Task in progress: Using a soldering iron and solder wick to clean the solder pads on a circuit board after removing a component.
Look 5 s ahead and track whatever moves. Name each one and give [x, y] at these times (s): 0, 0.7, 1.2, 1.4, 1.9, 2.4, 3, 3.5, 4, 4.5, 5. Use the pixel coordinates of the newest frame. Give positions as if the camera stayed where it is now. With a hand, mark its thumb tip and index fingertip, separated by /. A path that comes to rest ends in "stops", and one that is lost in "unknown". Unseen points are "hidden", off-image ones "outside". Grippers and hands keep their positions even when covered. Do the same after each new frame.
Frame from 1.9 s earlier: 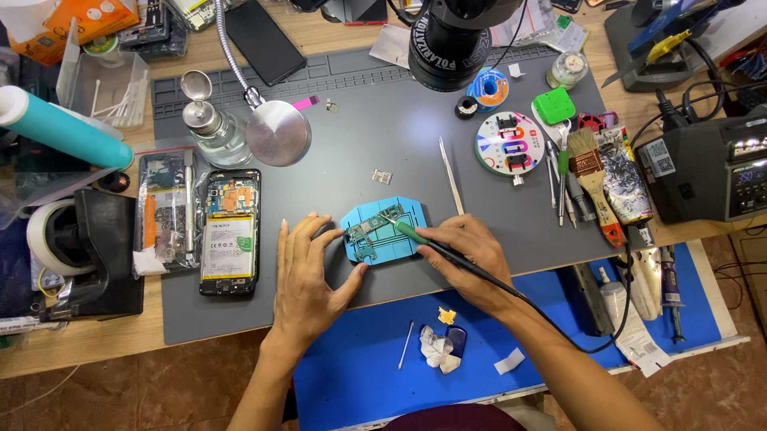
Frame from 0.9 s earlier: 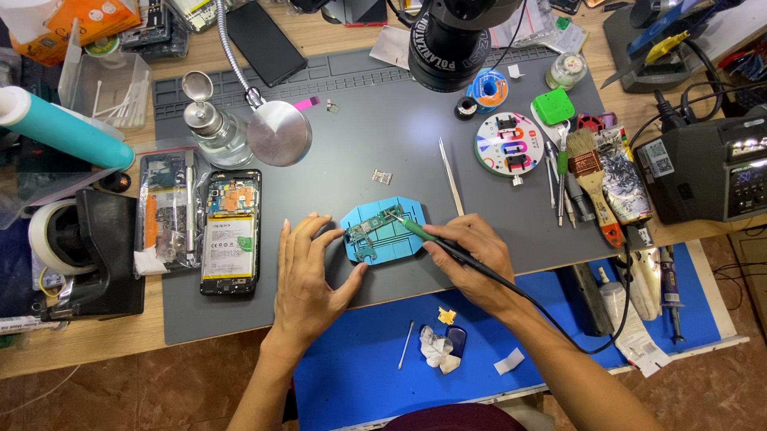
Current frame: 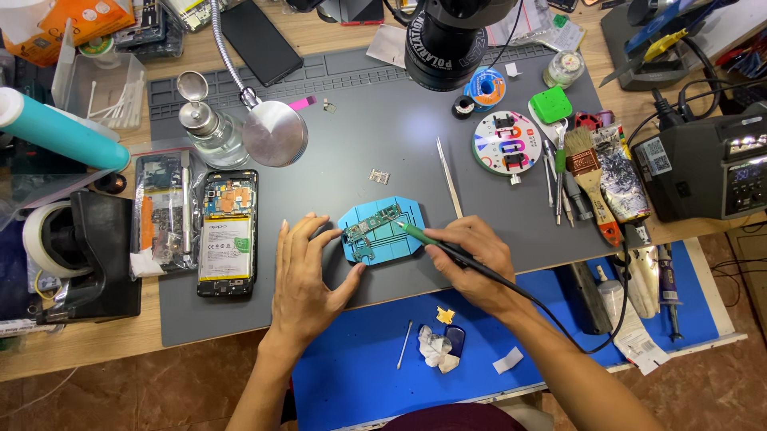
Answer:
right hand: [429, 246]/[426, 232] [433, 239]/[432, 226] [432, 242]/[430, 229] [432, 244]/[429, 229] [443, 242]/[443, 230] [440, 244]/[440, 234] [440, 243]/[440, 232] [438, 240]/[437, 229] [433, 244]/[431, 230] stops

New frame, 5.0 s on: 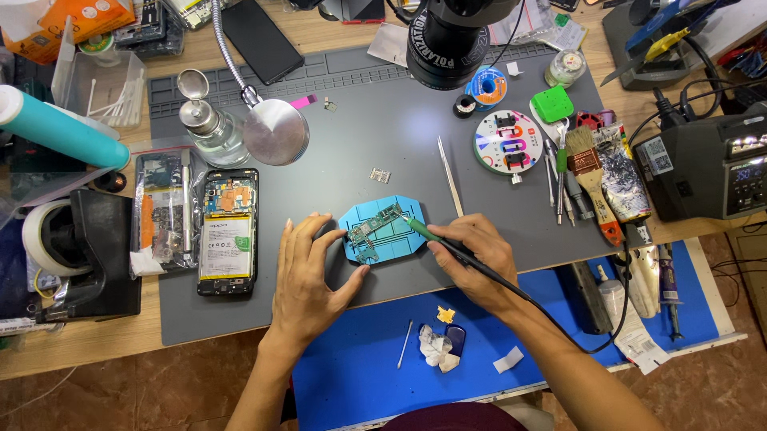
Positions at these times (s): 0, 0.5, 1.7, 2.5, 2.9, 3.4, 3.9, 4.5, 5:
green and black soldering iron: [447, 245] [444, 257] outside hidden hidden hidden hidden hidden outside
left hand: [367, 268]/[344, 234] [365, 269]/[344, 233] [347, 256]/[330, 221] [357, 256]/[340, 226] [338, 251]/[329, 231] [336, 256]/[328, 236] [316, 261]/[317, 249] [318, 263]/[318, 250] [316, 263]/[324, 254]
right hand: [433, 242]/[431, 229] [426, 250]/[423, 237] outside outside [513, 295]/[511, 296] [455, 289]/[453, 279] [440, 278]/[440, 257] [444, 268]/[443, 251] [442, 268]/[443, 249]

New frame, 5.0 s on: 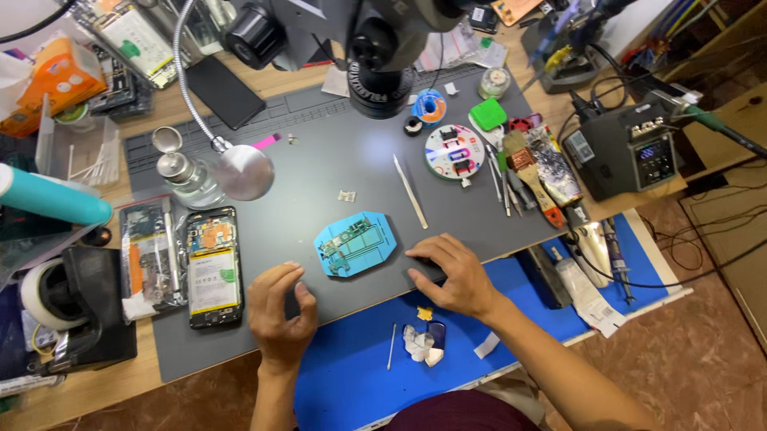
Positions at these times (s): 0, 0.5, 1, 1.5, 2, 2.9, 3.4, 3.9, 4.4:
wide blue-lined drawer: [467, 329] [467, 329] [481, 334] [477, 336] [491, 345] [491, 345] [475, 324] [447, 309] [414, 323]
dark flux syringe: [617, 257] [617, 257] [617, 257] [617, 257] [639, 272] [627, 297] [627, 297] hidden hidden
left hand: [297, 283]/[303, 274] [293, 276]/[295, 262] [295, 271]/[295, 257] [293, 273]/[295, 259] [296, 273]/[296, 260] [298, 276]/[293, 261] [307, 276]/[293, 256] [309, 280]/[286, 258] [311, 286]/[287, 262]
right hand: [412, 271]/[410, 254] [457, 332]/[470, 336] [496, 429]/[507, 424] [502, 425]/[508, 425] [661, 292]/[695, 278] [539, 428]/[532, 412] [498, 387]/[503, 390] [458, 342]/[450, 328] [391, 215]/[388, 214]

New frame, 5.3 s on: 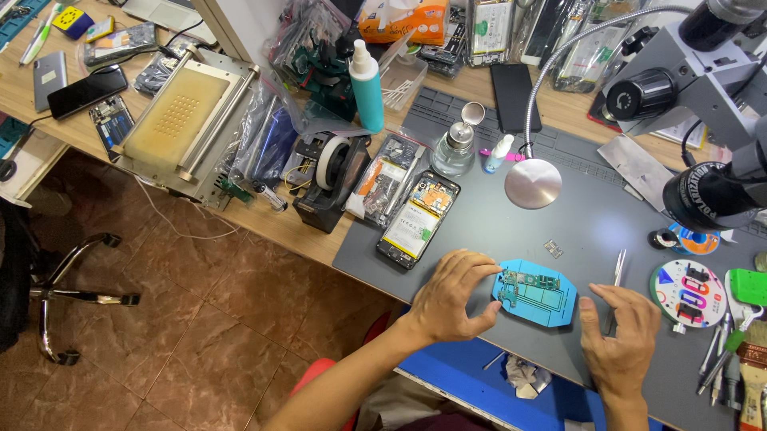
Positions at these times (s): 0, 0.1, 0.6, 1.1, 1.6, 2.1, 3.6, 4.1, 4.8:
white drawer with compartments: hidden hidden hidden hidden [318, 257] [319, 255] [298, 305] stops
left hand: [496, 305]/[499, 270] [497, 307]/[500, 272] [495, 305]/[498, 275] [422, 320]/[421, 320] [285, 257]/[309, 252] [287, 241]/[297, 256] [218, 299]/[218, 290] [245, 285]/[252, 281] [248, 292]/[253, 283]
right hand: [588, 299]/[595, 289] [589, 299]/[597, 290] [592, 301]/[600, 290] [593, 302]/[599, 294] [603, 302]/[602, 292] [453, 317]/[453, 304] [279, 429]/[300, 391] outside/[295, 405] outside/[295, 404]

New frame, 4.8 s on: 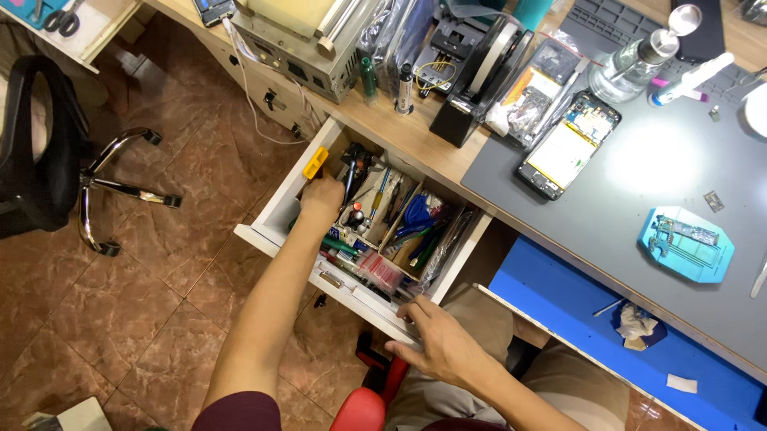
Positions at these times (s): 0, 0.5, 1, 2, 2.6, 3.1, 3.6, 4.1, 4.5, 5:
white drawer with compartments: [369, 227] [369, 225] [391, 196] hidden hidden hidden hidden hidden hidden hidden
green solder wick spool: hidden [337, 175] [328, 149] [605, 250] [695, 255] [725, 261] [736, 295] [740, 301] [759, 318] [692, 292]
left hand: [323, 205]/[327, 197] [329, 175]/[322, 177] [334, 162]/[330, 156] [624, 261]/[624, 237] [701, 273]/[712, 226] [723, 283]/[743, 259] [718, 304]/[759, 292] [715, 315]/outside [756, 305]/[756, 306] [718, 289]/[710, 280]
right hand: [386, 345]/[399, 320] [397, 342]/[397, 319] [448, 255]/[455, 240] [686, 268]/[676, 270] outside outside outside/[754, 268] outside/[763, 279] outside outside

